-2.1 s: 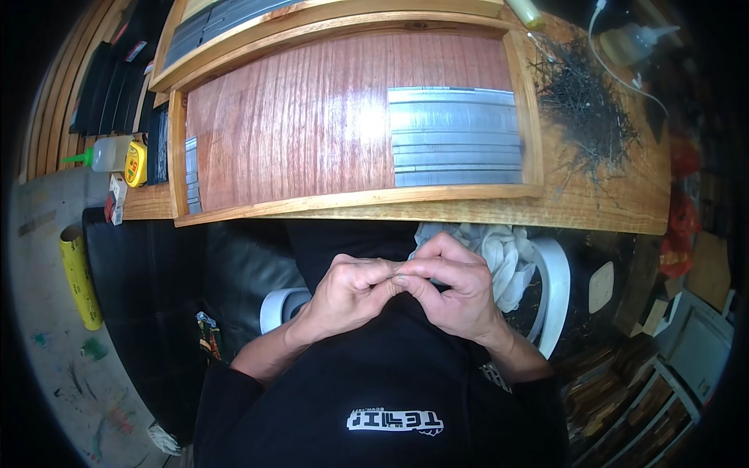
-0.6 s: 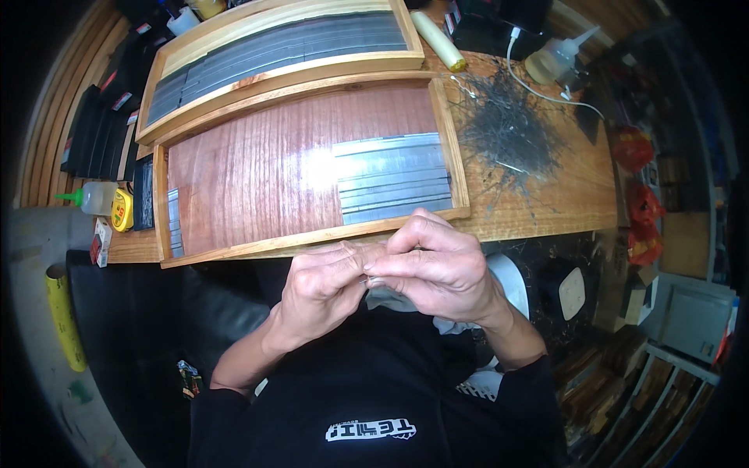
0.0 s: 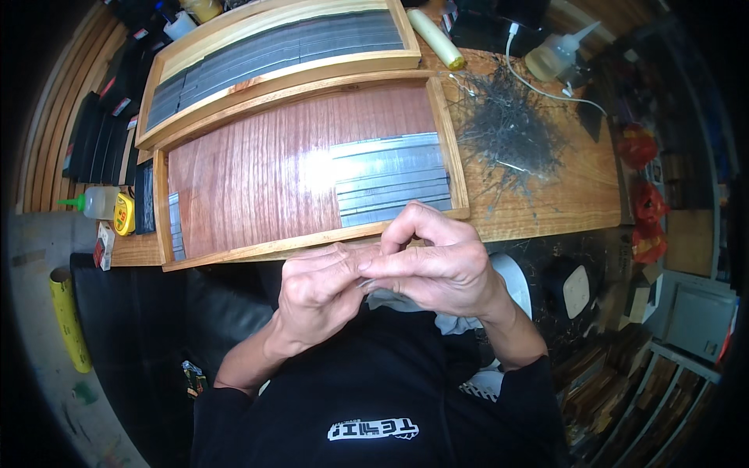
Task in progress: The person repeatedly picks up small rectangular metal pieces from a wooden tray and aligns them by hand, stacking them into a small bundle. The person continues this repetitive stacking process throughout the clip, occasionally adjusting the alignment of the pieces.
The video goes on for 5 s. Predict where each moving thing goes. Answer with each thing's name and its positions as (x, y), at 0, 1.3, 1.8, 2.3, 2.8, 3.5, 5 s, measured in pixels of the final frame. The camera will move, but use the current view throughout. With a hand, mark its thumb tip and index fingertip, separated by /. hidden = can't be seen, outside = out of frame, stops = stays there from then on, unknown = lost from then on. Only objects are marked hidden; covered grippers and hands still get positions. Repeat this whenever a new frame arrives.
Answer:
bundle of thin gray metal strips: (365, 282) (365, 304) (365, 311) (359, 305) stops
left hand: (379, 272)/(393, 246) (370, 311)/(376, 303) (374, 314)/(382, 303) (364, 309)/(370, 299) (362, 311)/(371, 301) (361, 311)/(372, 301) (370, 309)/(375, 295)
right hand: (372, 279)/(362, 262) (353, 284)/(352, 282) (356, 299)/(352, 288) (358, 308)/(352, 292) (359, 313)/(355, 300) (358, 314)/(357, 301) (362, 307)/(362, 295)

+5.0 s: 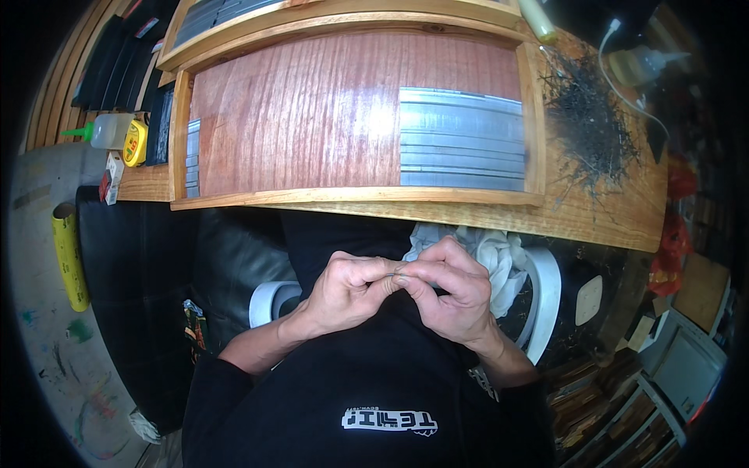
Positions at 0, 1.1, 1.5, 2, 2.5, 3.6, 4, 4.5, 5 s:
bundle of thin gray metal strips: (398, 276) (604, 176) (605, 175) (620, 182) (559, 255) (404, 266) (408, 264) (407, 267) (396, 257)
left hand: (406, 282)/(414, 268) (580, 165)/(575, 145) (603, 167)/(598, 159) (620, 128)/(610, 121) (555, 243)/(554, 224) (408, 263)/(419, 247) (409, 254)/(422, 240) (412, 266)/(415, 250) (399, 250)/(402, 242)
right hand: (399, 280)/(404, 268) (621, 151)/(623, 146) (619, 154)/(619, 145) (641, 165)/(641, 161) (585, 221)/(578, 217) (404, 324)/(400, 311) (410, 320)/(413, 305) (402, 327)/(399, 311) (383, 311)/(383, 298)

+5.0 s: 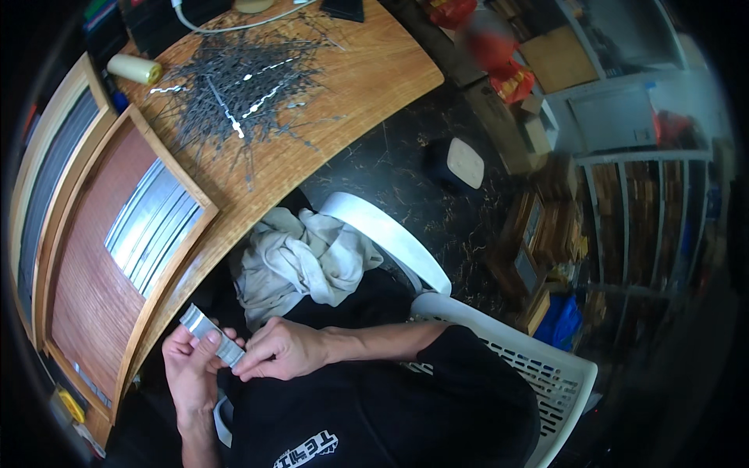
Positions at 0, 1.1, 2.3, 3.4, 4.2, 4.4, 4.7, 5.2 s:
bundle of thin gray metal strips: (214, 336) (170, 342) (215, 359) (217, 353) stops
left hand: (209, 330)/(211, 321) (177, 319)/(170, 304) (224, 352)/(219, 340) stops
right hand: (246, 377)/(237, 369) (165, 346)/(152, 338) (213, 361)/(204, 356) (218, 356)/(209, 350) stops

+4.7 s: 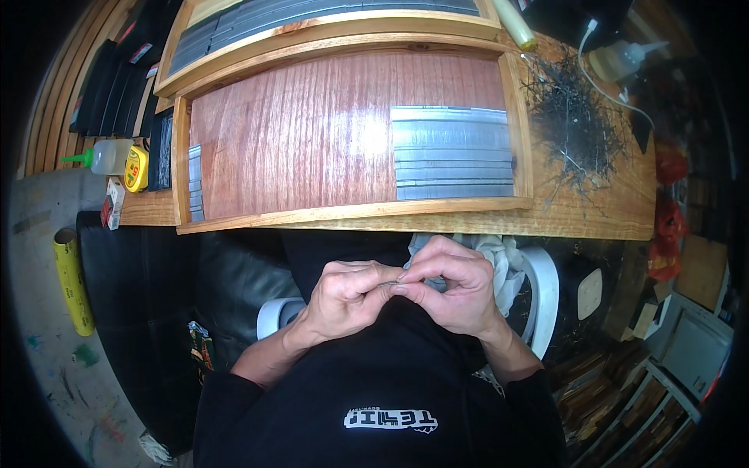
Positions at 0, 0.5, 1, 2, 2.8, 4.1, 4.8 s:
bundle of thin gray metal strips: (396, 283) (396, 282) (395, 279) (408, 280) (406, 257) (383, 291) (382, 294)
left hand: (397, 288)/(407, 274) (397, 287)/(409, 272) (402, 286)/(410, 271) (417, 285)/(433, 262) (409, 243)/(427, 224) (391, 292)/(398, 279) (392, 299)/(396, 288)
right hand: (398, 288)/(403, 280) (401, 288)/(409, 279) (405, 282)/(407, 274) (425, 285)/(427, 271) (409, 255)/(409, 241) (379, 300)/(380, 287) (383, 299)/(380, 288)

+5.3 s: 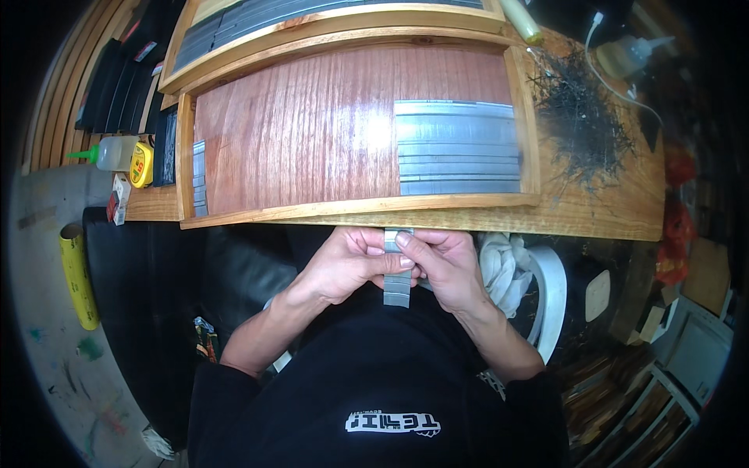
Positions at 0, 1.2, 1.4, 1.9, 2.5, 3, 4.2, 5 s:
bundle of thin gray metal strips: (398, 267) (388, 284) (388, 285) (390, 285) (398, 293) (402, 306) (410, 302) (400, 278)
left hand: (409, 259)/(417, 253) (398, 290)/(406, 280) (399, 291)/(405, 284) (402, 293)/(408, 285) (408, 305)/(411, 300) (409, 313)/(411, 313) (416, 282)/(425, 260) (411, 279)/(418, 270)
right hand: (402, 237)/(391, 242) (386, 292)/(386, 276) (387, 291)/(388, 277) (390, 291)/(391, 278) (393, 298)/(395, 287) (398, 300)/(398, 291) (406, 287)/(405, 282) (409, 319)/(430, 301)

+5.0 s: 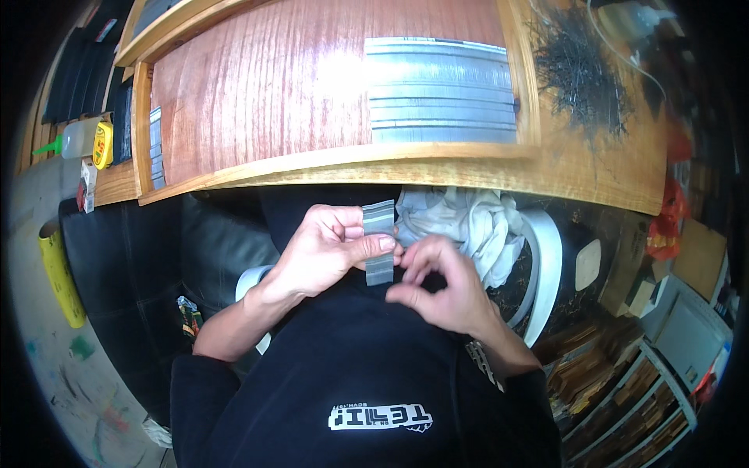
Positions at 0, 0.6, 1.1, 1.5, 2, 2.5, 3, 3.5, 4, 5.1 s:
bundle of thin gray metal strips: (379, 243) (390, 225) (385, 227) (368, 243) (368, 245) (364, 254) (365, 254) (363, 256) (364, 257) (371, 252)
left hand: (391, 244)/(400, 233) (402, 224)/(410, 215) (396, 221)/(406, 209) (376, 246)/(383, 234) (376, 248)/(383, 232) (376, 253)/(384, 240) (377, 256)/(387, 241) (378, 259)/(386, 245) (377, 258)/(388, 242) (383, 257)/(390, 239)
right hand: (391, 289)/(413, 268) (374, 285)/(376, 270) (398, 219)/(394, 198) (371, 243)/(369, 231) (364, 256)/(361, 233) (368, 260)/(360, 242) (368, 260)/(365, 245) (366, 266)/(365, 249) (366, 264)/(366, 250) (374, 257)/(374, 246)

